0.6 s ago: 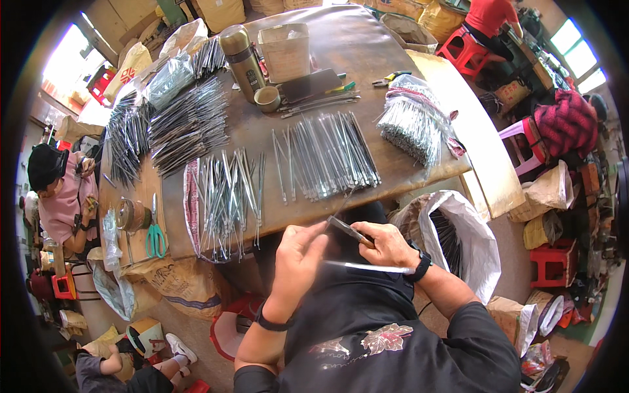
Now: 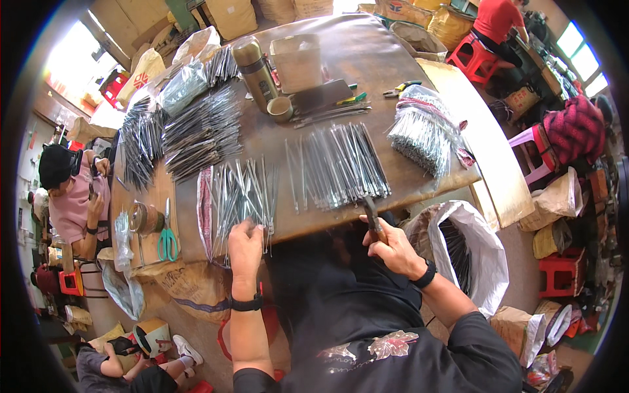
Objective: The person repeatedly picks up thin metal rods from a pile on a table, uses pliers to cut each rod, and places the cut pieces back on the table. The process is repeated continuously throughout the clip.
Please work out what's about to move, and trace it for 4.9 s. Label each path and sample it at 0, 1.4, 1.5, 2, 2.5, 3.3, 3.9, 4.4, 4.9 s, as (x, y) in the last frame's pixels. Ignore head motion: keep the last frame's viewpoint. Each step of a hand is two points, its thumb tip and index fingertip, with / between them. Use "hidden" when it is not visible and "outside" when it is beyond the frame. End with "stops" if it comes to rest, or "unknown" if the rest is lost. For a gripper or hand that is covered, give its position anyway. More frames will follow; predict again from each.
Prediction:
pliers with brown handles: (374, 219) (467, 182) (467, 186) (461, 176) (403, 216) (385, 228) (388, 219) (385, 217) (386, 227)
flat shiny metal rod: hidden (285, 191) (274, 192) (306, 191) (315, 210) (298, 208) (340, 225) (339, 230) (373, 257)
thin metal wire rod: hidden (452, 167) (456, 168) (449, 167) (386, 220) (379, 228) (364, 230) (364, 225) (356, 220)
left hand: (259, 226)/(250, 217) (285, 223)/(287, 213) (278, 229)/(279, 217) (308, 239)/(308, 226) (340, 255)/(331, 248) (333, 257)/(328, 250) (351, 274)/(353, 255) (336, 245)/(344, 249) (342, 248)/(343, 236)
right hand: (376, 245)/(363, 218) (454, 177)/(455, 174) (462, 174)/(456, 172) (449, 165)/(448, 168) (379, 221)/(382, 218) (356, 240)/(361, 233) (368, 228)/(365, 216) (360, 229)/(361, 222) (388, 235)/(370, 230)

